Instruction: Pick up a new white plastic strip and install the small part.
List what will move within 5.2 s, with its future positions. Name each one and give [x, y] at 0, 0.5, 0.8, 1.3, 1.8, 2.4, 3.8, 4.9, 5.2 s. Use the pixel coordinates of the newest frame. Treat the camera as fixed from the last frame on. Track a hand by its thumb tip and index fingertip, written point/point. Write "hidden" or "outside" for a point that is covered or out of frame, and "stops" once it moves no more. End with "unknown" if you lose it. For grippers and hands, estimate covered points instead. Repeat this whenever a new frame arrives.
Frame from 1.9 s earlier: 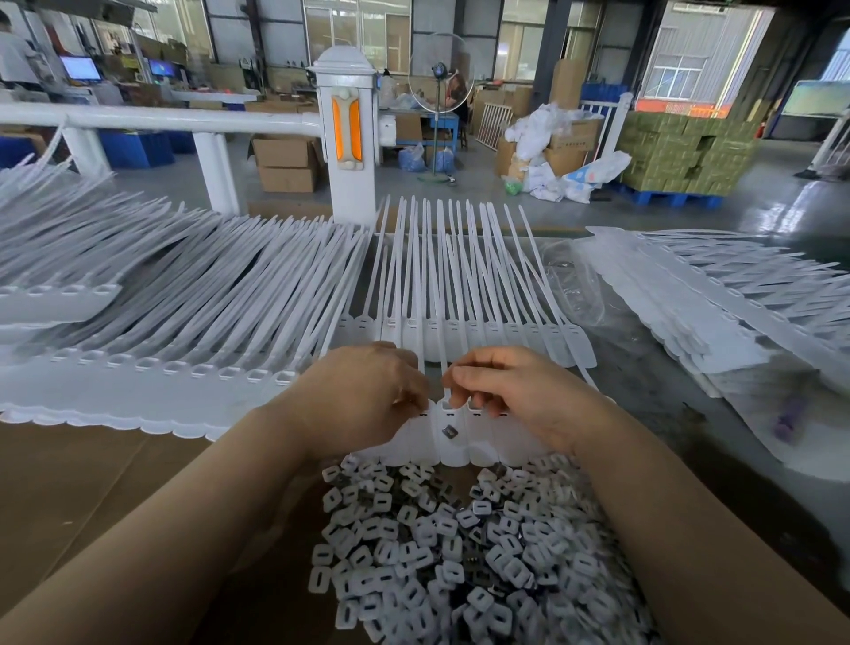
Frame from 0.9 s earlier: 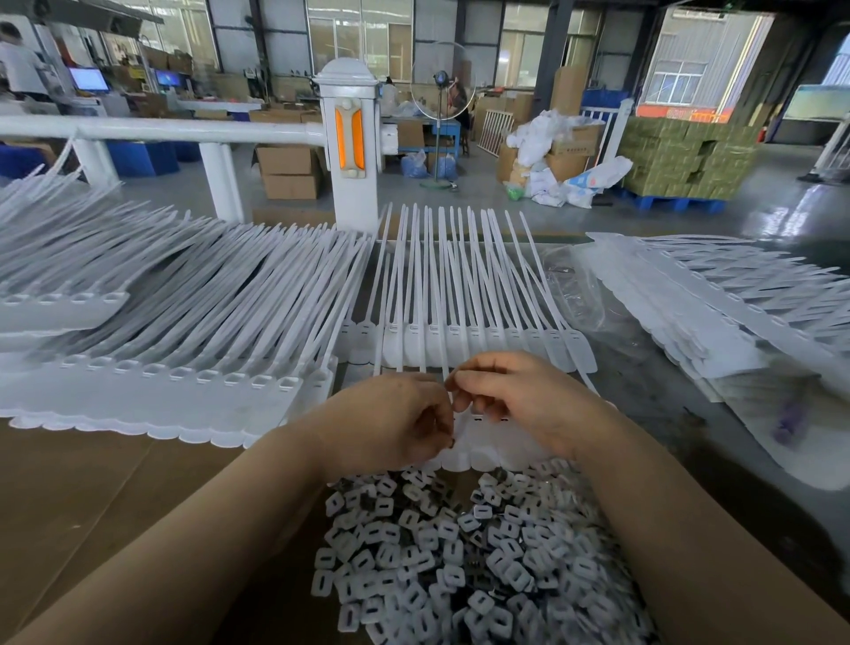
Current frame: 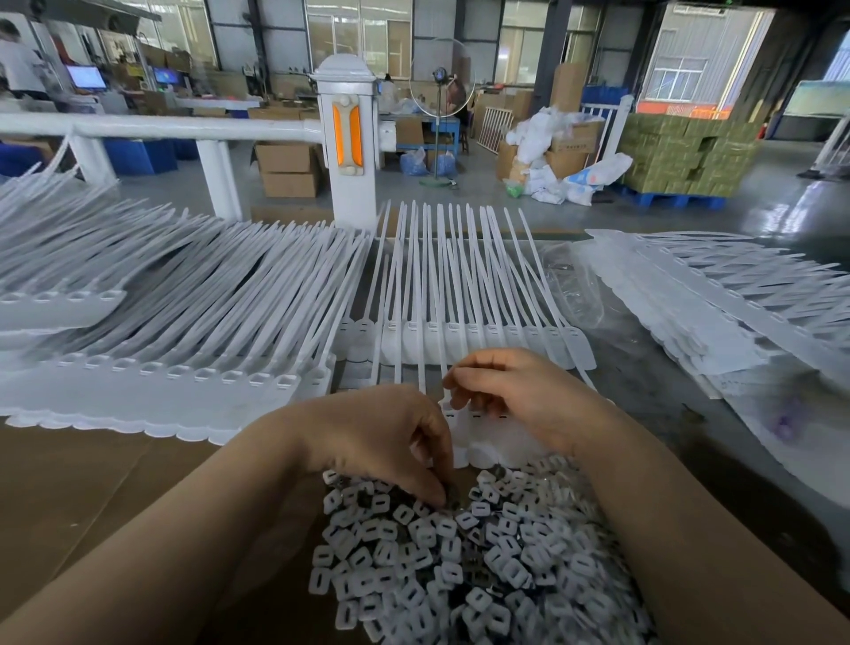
small square metal clip: hidden hidden hidden hidden [438, 375] [440, 379] [444, 382] [445, 402] [441, 403]
left hand: [453, 499]/[454, 482] [456, 492]/[450, 486] [457, 504]/[471, 491] [450, 401]/[452, 404] [436, 371]/[437, 385] [439, 373]/[439, 386] [423, 369]/[423, 373] [424, 391]/[441, 385] [438, 420]/[443, 414]
right hand: [451, 373]/[440, 383] [451, 373]/[439, 386] [450, 373]/[438, 386] [452, 374]/[441, 384] [438, 397]/[444, 375] [432, 392]/[442, 376] [449, 371]/[447, 379] [454, 396]/[444, 399] [454, 389]/[445, 388]

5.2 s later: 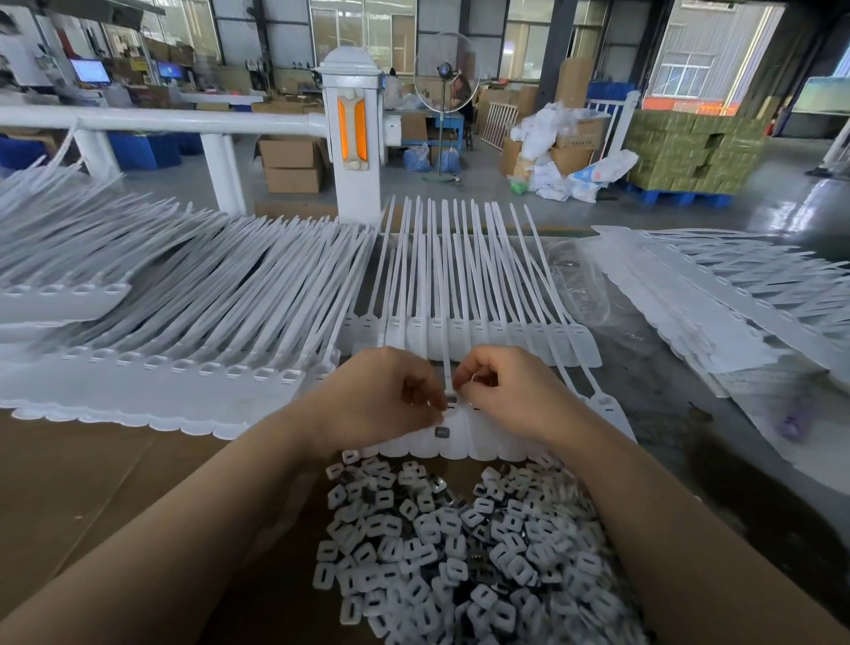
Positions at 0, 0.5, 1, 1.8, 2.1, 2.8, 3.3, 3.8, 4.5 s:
small square metal clip: [442, 432] hidden hidden hidden [437, 372] [453, 389] [464, 400] stops
left hand: [442, 416]/[447, 410] [447, 450]/[452, 444] [445, 452]/[456, 438] [452, 441]/[461, 426] [443, 389]/[433, 361] [439, 405]/[429, 382] [438, 406]/[430, 382] [441, 408]/[433, 385] [420, 479]/[423, 467]
right hand: [458, 385]/[449, 385] [459, 386]/[450, 385] [458, 385]/[451, 386] [459, 380]/[449, 381] [445, 369]/[441, 375] [469, 381]/[467, 392] [464, 391]/[466, 398] [468, 389]/[468, 389] [465, 378]/[464, 377]

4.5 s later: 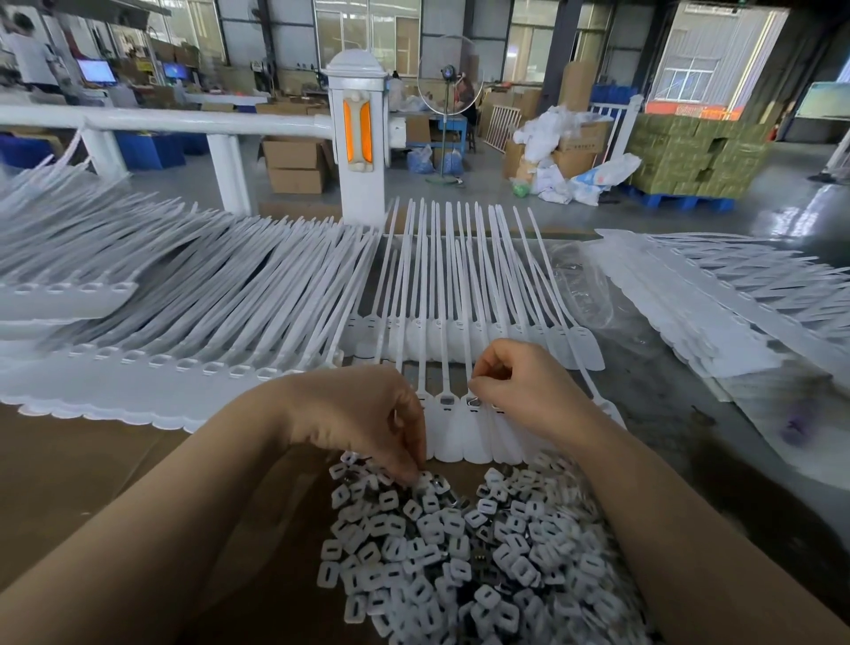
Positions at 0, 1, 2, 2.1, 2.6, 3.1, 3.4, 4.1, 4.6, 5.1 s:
small white plastic cap: hidden hidden [440, 391] [442, 385] [448, 379] [446, 375] [448, 376] [445, 379] [448, 376] [445, 393]
small white plastic cap: hidden [430, 412] [437, 431] stops
left hand: [425, 480]/[428, 468] [433, 411]/[438, 395] [442, 392]/[440, 379] [439, 394]/[440, 378] [451, 369]/[446, 374] [444, 357]/[448, 368] [446, 360]/[448, 370] [438, 364]/[438, 378] [443, 365]/[444, 374] [445, 376]/[438, 386]
right hand: [469, 379]/[469, 378] [446, 389]/[446, 389] [440, 387]/[440, 393] [443, 383]/[445, 391] [450, 375]/[448, 378] [449, 368]/[448, 374] [451, 365]/[448, 371] [468, 391]/[471, 402] [452, 367]/[452, 374] [460, 366]/[458, 373]

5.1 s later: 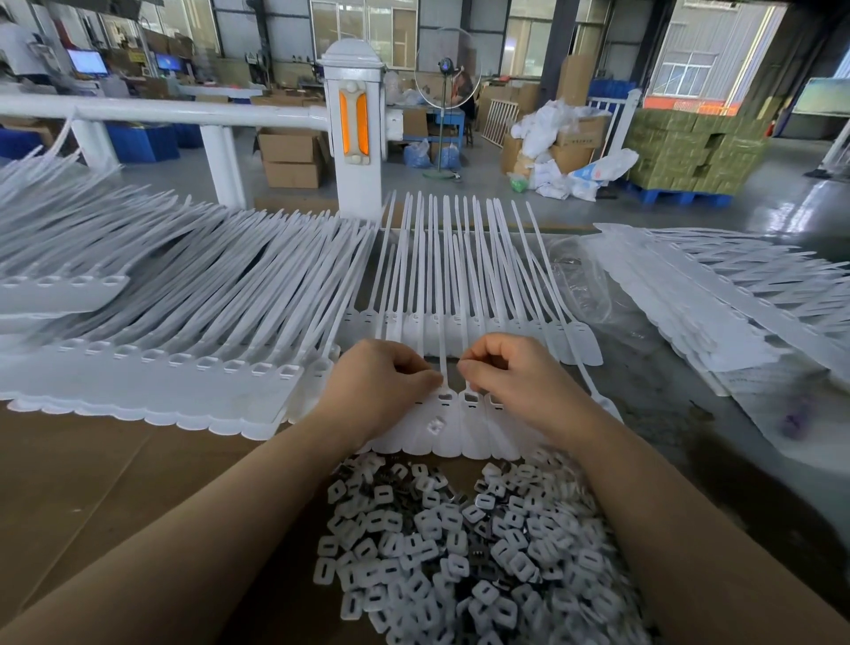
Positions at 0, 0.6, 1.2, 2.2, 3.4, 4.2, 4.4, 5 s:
small white plastic cap: [434, 427] [434, 427] [434, 427] [434, 427] [465, 378] [458, 395] [459, 396] hidden
left hand: [442, 371]/[435, 381] [445, 383]/[433, 395] [448, 391]/[436, 392] [455, 427]/[447, 415] [446, 398]/[442, 388] [430, 390]/[432, 384] [424, 392]/[456, 383] [433, 395]/[473, 389]
right hand: [457, 361]/[455, 368] [453, 364]/[451, 370] [452, 365]/[451, 369] [453, 369]/[450, 373] [470, 370]/[468, 382] [455, 388]/[464, 395] [458, 386]/[467, 388] [460, 376]/[462, 373]

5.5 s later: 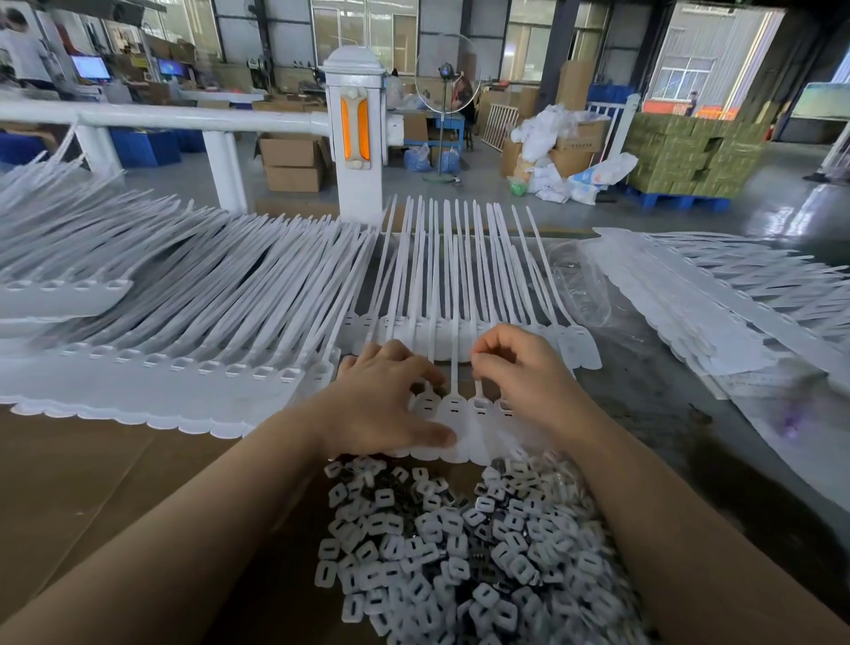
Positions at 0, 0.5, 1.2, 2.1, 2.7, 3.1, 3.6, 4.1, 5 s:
white plastic strip of joined seal ties: [454, 427] [435, 427] stops
small square metal clip: hidden hidden hidden [450, 381] [448, 384] [463, 396] [460, 402] [458, 402] hidden
left hand: [456, 433]/[449, 380] [453, 401]/[438, 374] [481, 460]/[480, 459] [444, 392]/[454, 382] [448, 391]/[445, 362] [429, 394]/[443, 383] [435, 401]/[465, 393] [439, 400]/[458, 387] [473, 430]/[490, 415]
right hand: [472, 361]/[466, 361] [466, 388]/[455, 383] [463, 383]/[454, 380] [454, 376]/[451, 381] [449, 382]/[449, 388] [468, 389]/[469, 395] [459, 396]/[464, 401] [465, 392]/[457, 394] [470, 376]/[462, 375]

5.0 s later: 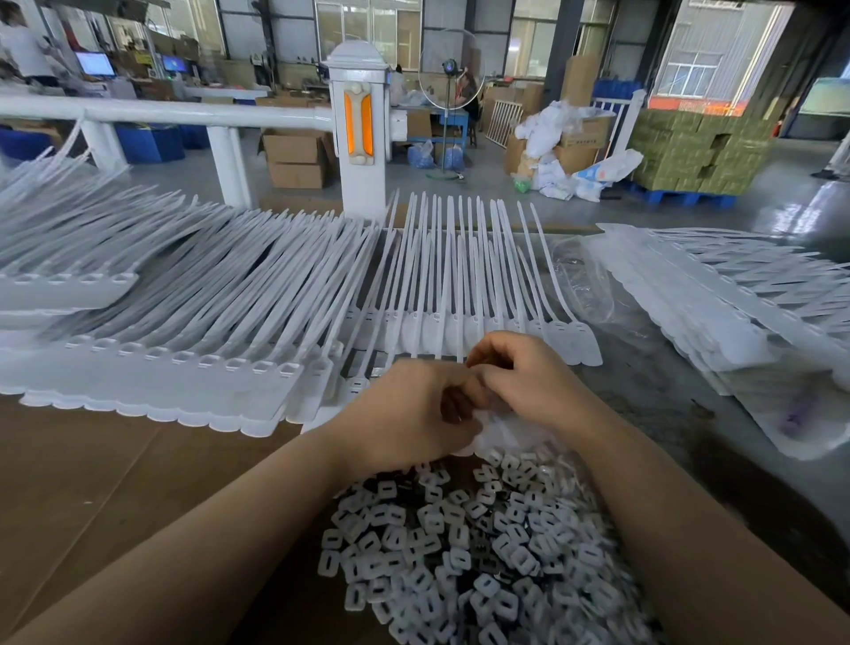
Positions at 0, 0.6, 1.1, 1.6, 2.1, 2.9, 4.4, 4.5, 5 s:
small white plastic cap: hidden [451, 369] [455, 392] [458, 395] hidden hidden [460, 396] [460, 396] hidden
left hand: [472, 423]/[490, 408] [451, 381]/[461, 359] [438, 389]/[453, 385] [442, 388]/[464, 388] [444, 389]/[469, 386] [430, 391]/[466, 390] [440, 422]/[443, 416] [439, 397]/[444, 389] [443, 383]/[444, 352]
right hand: [470, 369]/[462, 368] [453, 366]/[453, 372] [462, 386]/[462, 392] [460, 386]/[461, 387] [469, 375]/[462, 373] [469, 371]/[462, 373] [469, 359]/[464, 362] [463, 362]/[459, 366] [448, 370]/[447, 376]

